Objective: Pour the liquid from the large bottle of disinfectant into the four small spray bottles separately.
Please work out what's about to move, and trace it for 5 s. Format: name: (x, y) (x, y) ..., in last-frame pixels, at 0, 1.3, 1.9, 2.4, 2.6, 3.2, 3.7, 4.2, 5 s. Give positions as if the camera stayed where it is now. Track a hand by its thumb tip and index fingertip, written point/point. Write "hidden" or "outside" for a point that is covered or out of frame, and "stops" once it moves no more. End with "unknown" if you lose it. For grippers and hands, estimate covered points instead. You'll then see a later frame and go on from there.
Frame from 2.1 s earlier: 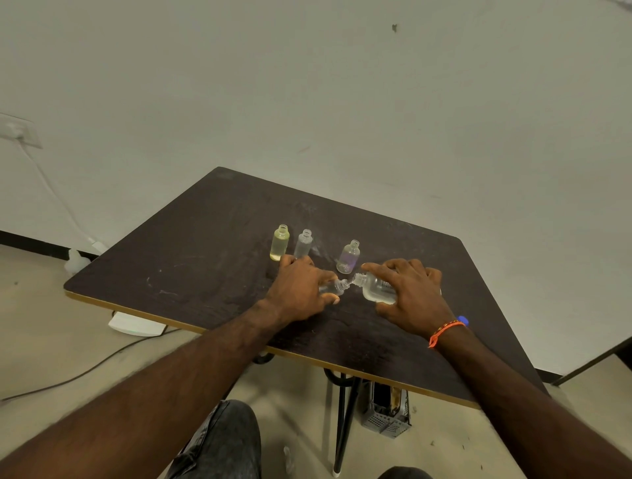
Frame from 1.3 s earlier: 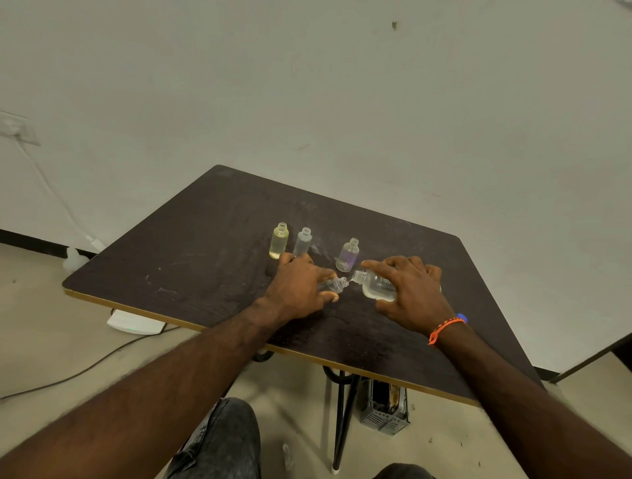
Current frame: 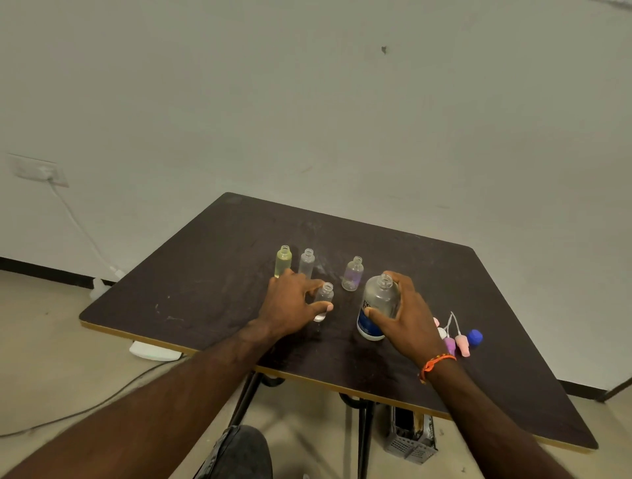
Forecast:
large clear disinfectant bottle with blue label: (377, 308) (383, 305) (383, 304) (384, 304) (383, 304) (398, 314) (394, 311) (388, 302) (388, 305)
small slim clear spray bottle: (323, 301) (338, 273) (335, 268) (330, 271) stops
small purple-tinted bottle: (353, 275) (353, 275) (353, 275) (355, 275) (357, 281) (341, 315) (342, 311) (337, 309) (337, 310)
left hand: (330, 300)/(321, 288) (342, 272)/(336, 256) (344, 270)/(333, 244) (362, 277)/(346, 264) (362, 285)/(346, 272) (344, 315)/(336, 300) (350, 323)/(340, 302) (342, 319)/(337, 298) (340, 318)/(336, 298)
right hand: (368, 310)/(385, 275) (373, 307)/(392, 274) (374, 307)/(392, 274) (372, 306)/(392, 274) (372, 307)/(392, 274) (388, 316)/(407, 283) (382, 310)/(404, 277) (376, 314)/(382, 274) (378, 316)/(377, 273)

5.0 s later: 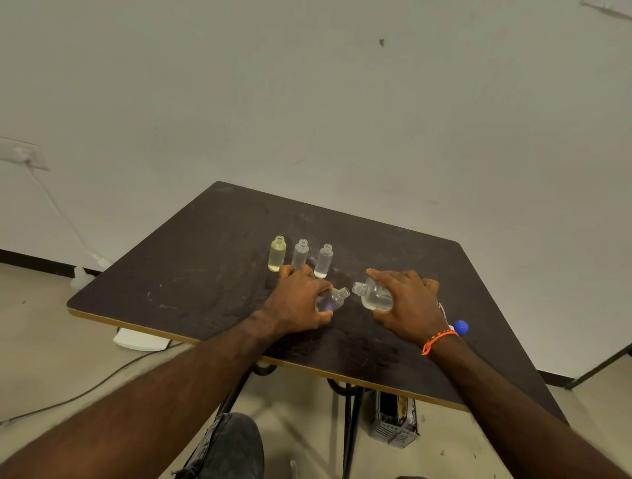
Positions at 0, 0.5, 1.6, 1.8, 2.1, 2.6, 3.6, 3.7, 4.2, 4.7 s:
right hand: (371, 306)/(372, 265) (374, 307)/(370, 265) (376, 306)/(373, 263) (376, 306)/(372, 264) (376, 306)/(371, 264) (374, 306)/(370, 264) (372, 306)/(368, 264) (373, 306)/(368, 264) (369, 309)/(367, 266) (357, 307)/(374, 270)

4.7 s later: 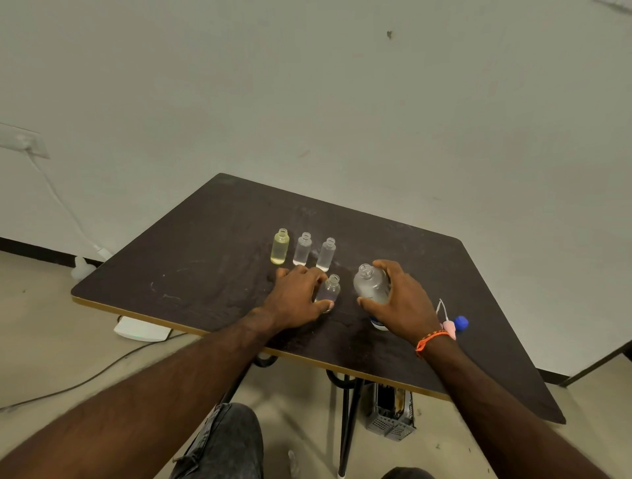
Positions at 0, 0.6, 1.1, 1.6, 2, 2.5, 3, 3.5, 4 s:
large clear disinfectant bottle with blue label: (373, 293) (395, 297) (399, 295) (402, 298) (405, 300) (405, 300) (404, 300) (423, 272) (430, 261)
small purple-tinted bottle: (328, 292) (345, 276) (344, 286) (343, 285) (352, 269) (351, 263) stops
left hand: (333, 299)/(326, 275) (352, 284)/(340, 273) (349, 294)/(336, 289) (349, 292)/(336, 290) (355, 275)/(343, 273) (357, 271)/(339, 266) (373, 317)/(377, 290) (415, 292)/(407, 267) (408, 280)/(412, 256)
right hand: (359, 300)/(377, 264) (384, 294)/(407, 265) (388, 291)/(410, 264) (390, 294)/(414, 267) (393, 298)/(418, 271) (393, 298)/(417, 271) (393, 298)/(418, 271) (412, 269)/(435, 251) (420, 259)/(442, 246)

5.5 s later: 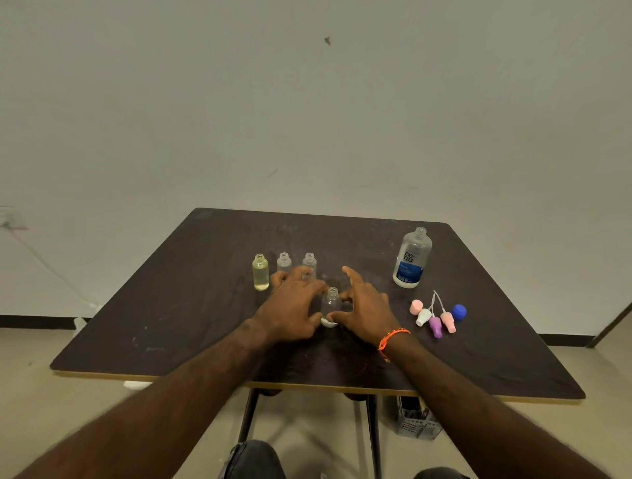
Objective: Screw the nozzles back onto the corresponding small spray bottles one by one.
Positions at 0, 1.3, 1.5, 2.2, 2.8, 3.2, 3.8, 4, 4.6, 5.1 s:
small purple-tinted bottle: (331, 307) (332, 307) (331, 309) (330, 309) (330, 310) (330, 309) (331, 309) (331, 309) (337, 282) (335, 270)
round pink cap: (416, 307) (346, 281) (334, 288) (333, 287) (332, 290) (333, 290) (332, 288) (333, 288) (339, 264) (336, 252)
left hand: (322, 315)/(326, 287) (338, 307)/(325, 289) (338, 307)/(325, 289) (336, 308)/(325, 291) (333, 309)/(325, 293) (334, 311)/(326, 294) (335, 312)/(325, 293) (335, 311)/(328, 292) (340, 307)/(330, 277) (325, 306)/(331, 281)
right hand: (326, 313)/(347, 263) (347, 286)/(344, 272) (335, 288)/(328, 277) (332, 289)/(330, 276) (320, 305)/(331, 276) (317, 305)/(331, 271) (330, 294)/(329, 274) (328, 296)/(332, 273) (336, 281)/(341, 267) (331, 271)/(340, 256)

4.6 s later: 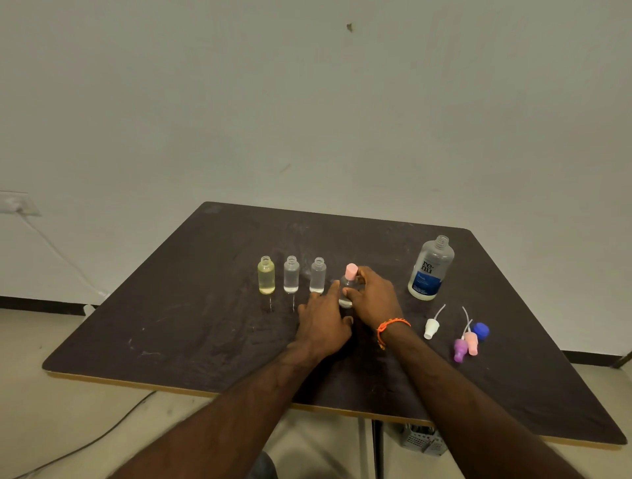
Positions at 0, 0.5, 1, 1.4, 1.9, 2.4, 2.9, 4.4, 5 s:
small slim clear spray bottle: (317, 276) (317, 276) (317, 276) (316, 276) (322, 312) (330, 320) stops
small purple-tinted bottle: (348, 291) (345, 277) stops
round pink cap: (351, 272) (348, 258) stops
white spray nozzle with tube: (431, 328) (431, 328) (431, 328) (431, 328) (431, 328) (418, 327) (407, 326) (331, 306) (330, 301)
left hand: (349, 319)/(340, 285) (333, 317)/(341, 290) (320, 316)/(320, 298) (303, 316)/(298, 292) (317, 331)/(307, 291) (332, 327)/(327, 320) (331, 327)/(326, 319) (331, 328)/(326, 315) (335, 324)/(323, 323)
right hand: (347, 290)/(352, 275) (342, 278)/(352, 262) (318, 272)/(322, 247) (319, 276)/(321, 265) (321, 315)/(325, 300) (412, 315)/(407, 302) (412, 319)/(405, 312) (326, 318)/(332, 292) (317, 303)/(335, 289)

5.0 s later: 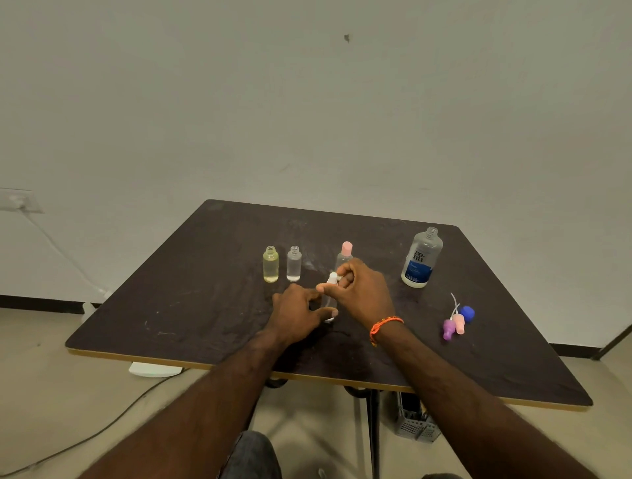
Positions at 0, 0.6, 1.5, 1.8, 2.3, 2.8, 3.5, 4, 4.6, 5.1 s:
small slim clear spray bottle: (329, 305) (329, 305) (328, 304) (329, 305) (330, 305) (328, 281) (324, 268) (325, 263) stops
small slim clear spray bottle: (293, 264) (293, 264) (293, 264) (293, 264) (293, 264) (293, 264) (293, 264) (293, 264) (293, 263) (297, 276)
white spray nozzle with tube: (333, 279) (332, 281) (331, 279) (332, 281) (332, 284) (331, 266) (326, 250) stops
left hand: (335, 306)/(325, 306) (336, 308)/(328, 307) (335, 309)/(328, 304) (336, 309)/(331, 300) (335, 309)/(326, 292) (321, 309)/(326, 287) (320, 300)/(318, 281) (306, 296)/(314, 290) (297, 259)/(290, 243) (303, 275)/(297, 265)
right hand: (320, 285)/(336, 273) (328, 284)/(331, 265) (326, 283)/(335, 268) (327, 289)/(327, 266) (329, 296)/(340, 288) (335, 286)/(332, 271) (331, 266)/(325, 263) (327, 268)/(328, 264) (299, 269)/(312, 234) (304, 280)/(313, 242)

